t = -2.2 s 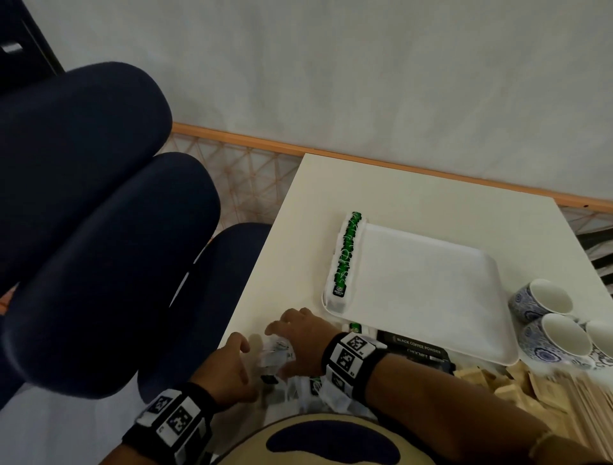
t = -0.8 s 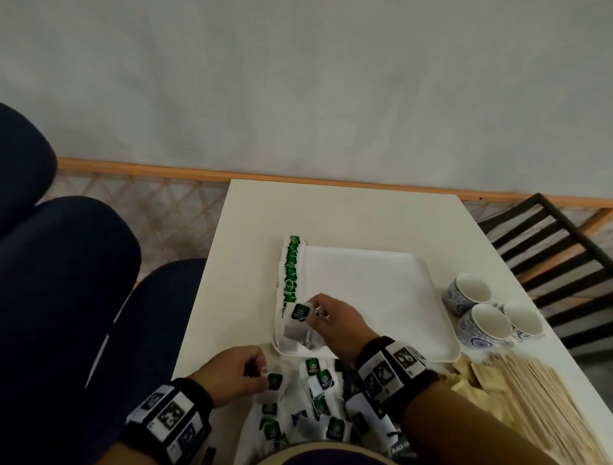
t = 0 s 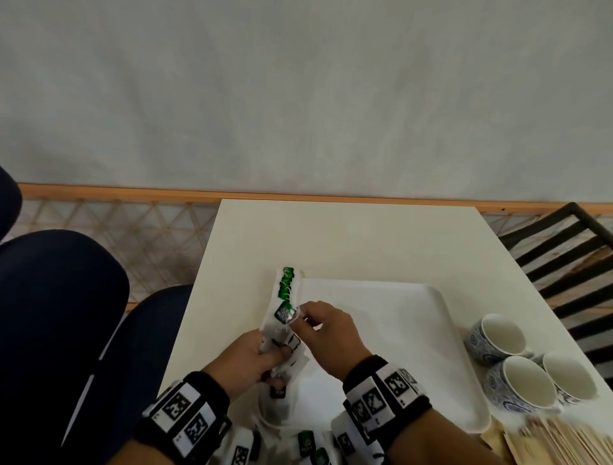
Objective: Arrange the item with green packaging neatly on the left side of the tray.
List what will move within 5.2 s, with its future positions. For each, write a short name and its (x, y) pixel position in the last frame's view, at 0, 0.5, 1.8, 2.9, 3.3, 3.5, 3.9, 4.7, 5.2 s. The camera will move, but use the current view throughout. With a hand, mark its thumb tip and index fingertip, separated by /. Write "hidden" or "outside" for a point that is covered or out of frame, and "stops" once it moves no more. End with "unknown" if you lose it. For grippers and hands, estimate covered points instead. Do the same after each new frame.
white tea bag with green tag: (284, 316) (314, 283) (311, 275) hidden hidden hidden hidden hidden hidden
white tea bag with green tag: hidden (261, 317) (292, 304) (308, 280) (309, 277) (309, 277) hidden hidden hidden
white tea bag with green tag: hidden hidden hidden hidden (276, 311) (277, 311) (314, 289) (311, 285) (313, 281)
left hand: (294, 348)/(295, 348) (277, 330)/(272, 323) (266, 313)/(274, 305) (263, 316)/(271, 312) (266, 310)/(279, 306) (267, 312)/(277, 306) (258, 317)/(267, 314) (260, 318)/(269, 315) (261, 312)/(270, 309)
right hand: (291, 318)/(294, 329) (324, 280)/(327, 290) (296, 304)/(301, 314) (317, 274)/(323, 279) (280, 306)/(285, 313) (282, 304)/(283, 310) (322, 282)/(321, 285) (304, 294)/(324, 281) (277, 299)/(284, 316)

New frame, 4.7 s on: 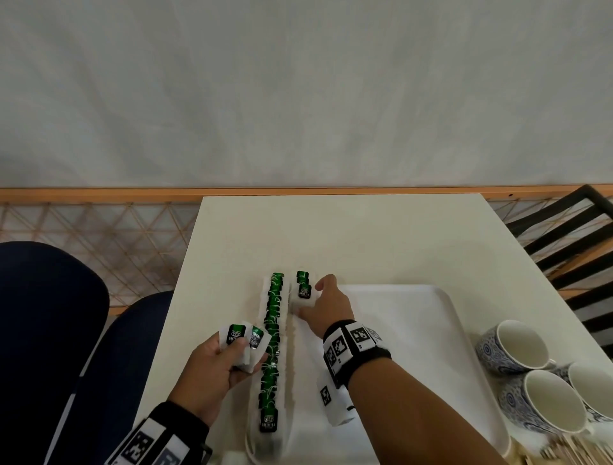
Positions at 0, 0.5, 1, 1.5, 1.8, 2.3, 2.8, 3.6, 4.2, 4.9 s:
white tea bag with green tag: (257, 343) (258, 334) (305, 304) (303, 297) (301, 300) (302, 300) hidden hidden hidden hidden
white tea bag with green tag: (235, 337) (237, 329) (226, 329) (227, 330) (238, 330) (265, 334) (301, 308) stops
left hand: (245, 339)/(255, 334) (245, 332)/(256, 328) (228, 325)/(242, 322) (229, 327)/(244, 326) (240, 330)/(250, 335) (266, 350)/(271, 345) (245, 352)/(254, 345) (235, 354)/(244, 348) outside outside
right hand: (296, 304)/(318, 288) (262, 320)/(272, 337) (312, 298)/(312, 308) (303, 294)/(321, 292) (304, 294)/(319, 292) (274, 329)/(280, 339) (306, 301)/(308, 313) (293, 323)/(314, 304) outside outside

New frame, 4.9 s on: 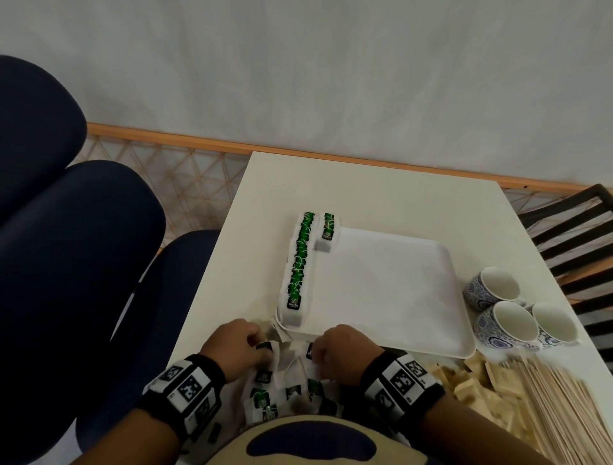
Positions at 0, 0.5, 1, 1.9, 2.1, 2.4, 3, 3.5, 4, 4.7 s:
white tea bag with green tag: (266, 353) (285, 332) (337, 287) (325, 240) (325, 240) hidden hidden hidden hidden hidden
white tea bag with green tag: hidden hidden (279, 334) (279, 303) (282, 294) (282, 282) (327, 251) (324, 246) stops
left hand: (271, 353)/(260, 352) (274, 338)/(275, 326) (271, 325)/(283, 320) (275, 307)/(272, 302) (276, 294)/(276, 288) (274, 279)/(272, 279) (272, 283)/(274, 282) (267, 285)/(270, 283) (270, 313)/(269, 310) (270, 410)/(286, 383)
right hand: (320, 369)/(314, 363) (288, 327)/(295, 327) (340, 280)/(345, 287) (322, 238)/(341, 237) (315, 247)/(337, 237) (312, 229)/(322, 239) (332, 251)/(338, 261) (318, 246)/(339, 245) (317, 259)/(334, 249) (310, 360)/(312, 338)

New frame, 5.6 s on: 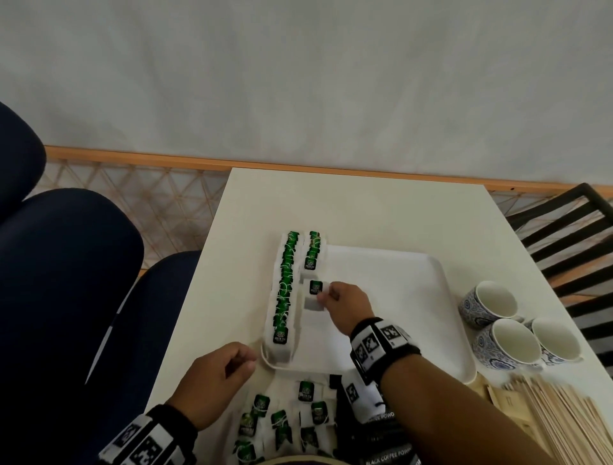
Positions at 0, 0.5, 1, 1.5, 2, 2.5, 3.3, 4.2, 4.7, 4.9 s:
white tea bag with green tag: (315, 293) (309, 275) (311, 271) (309, 275) (309, 275) (309, 275) (309, 275) hidden hidden hidden
white tea bag with green tag: hidden hidden hidden hidden hidden (252, 397) (243, 393) (298, 280) (310, 279) (309, 278)
white tea bag with green tag: hidden hidden hidden hidden hidden hidden hidden (270, 333) (269, 321) (269, 320)
left hand: (252, 365)/(257, 363) (245, 360)/(251, 361) (252, 369)/(256, 369) (251, 455)/(250, 395) (245, 441)/(228, 431) (235, 441)/(220, 420) (241, 454)/(227, 395) (265, 330)/(274, 321) (262, 322)/(270, 319) (261, 321)/(270, 316)
right hand: (322, 292)/(334, 306) (311, 271)/(316, 278) (299, 279)/(324, 270) (278, 373)/(286, 370) (265, 405)/(271, 396) (239, 430)/(244, 374) (247, 406)/(242, 380) (306, 271)/(303, 282) (316, 275)/(322, 282) (311, 272)/(321, 275)

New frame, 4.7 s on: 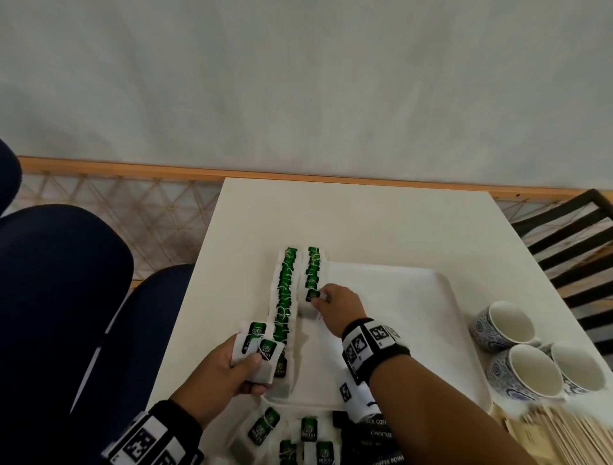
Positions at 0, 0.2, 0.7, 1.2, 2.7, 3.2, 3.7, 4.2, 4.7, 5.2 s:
white tea bag with green tag: (265, 358) (265, 357) (272, 344) (292, 331) (311, 304) hidden hidden hidden hidden hidden
white tea bag with green tag: (246, 347) (246, 346) (252, 339) (260, 334) (264, 340) (312, 312) (310, 309) (311, 309) (311, 309) hidden
white tea bag with green tag: (256, 331) (256, 330) (256, 320) (256, 316) (266, 324) (255, 344) (251, 345) (256, 347) (275, 338) (312, 318)
left hand: (258, 356)/(267, 352) (257, 355)/(267, 348) (263, 361)/(273, 337) (268, 336)/(273, 324) (266, 353)/(273, 334) (259, 357)/(259, 336) (254, 359)/(255, 338) (255, 351)/(260, 344) (267, 344)/(272, 341) (242, 357)/(246, 352)
right hand: (316, 296)/(323, 305) (311, 293)/(322, 297) (302, 310)/(324, 287) (287, 336)/(291, 341) (272, 332)/(275, 322) (319, 305)/(321, 311) (305, 309)/(324, 296) (299, 324)/(322, 296) (284, 341)/(294, 352) (322, 316)/(333, 329)

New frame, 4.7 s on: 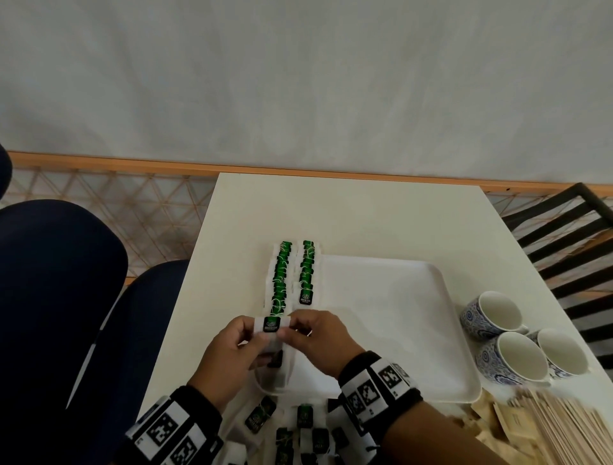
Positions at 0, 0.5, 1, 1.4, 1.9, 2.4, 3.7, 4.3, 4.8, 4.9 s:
white tea bag with green tag: (271, 329) (308, 309) (305, 308) (305, 307) (305, 307) (305, 307) hidden hidden hidden hidden
white tea bag with green tag: hidden hidden hidden hidden (304, 417) (309, 436) (306, 312) stops
white tea bag with green tag: (254, 421) (254, 421) (254, 421) (254, 421) (254, 421) (250, 430) (248, 384) (253, 377) (270, 363) (282, 351)
left hand: (263, 335)/(268, 332) (238, 348)/(242, 343) (235, 352)/(239, 347) (235, 353)/(239, 349) (266, 427)/(252, 400) (257, 432)/(246, 435) (244, 383)/(246, 385) (248, 374)/(247, 381) (263, 367)/(257, 379) (260, 369)/(256, 378)
right hand: (279, 331)/(290, 341) (317, 308)/(328, 320) (294, 320)/(322, 302) (293, 317)/(321, 298) (304, 410)/(306, 400) (305, 434)/(308, 414) (304, 307)/(309, 303) (298, 333)/(316, 298) (274, 361)/(285, 365) (291, 346)/(304, 357)

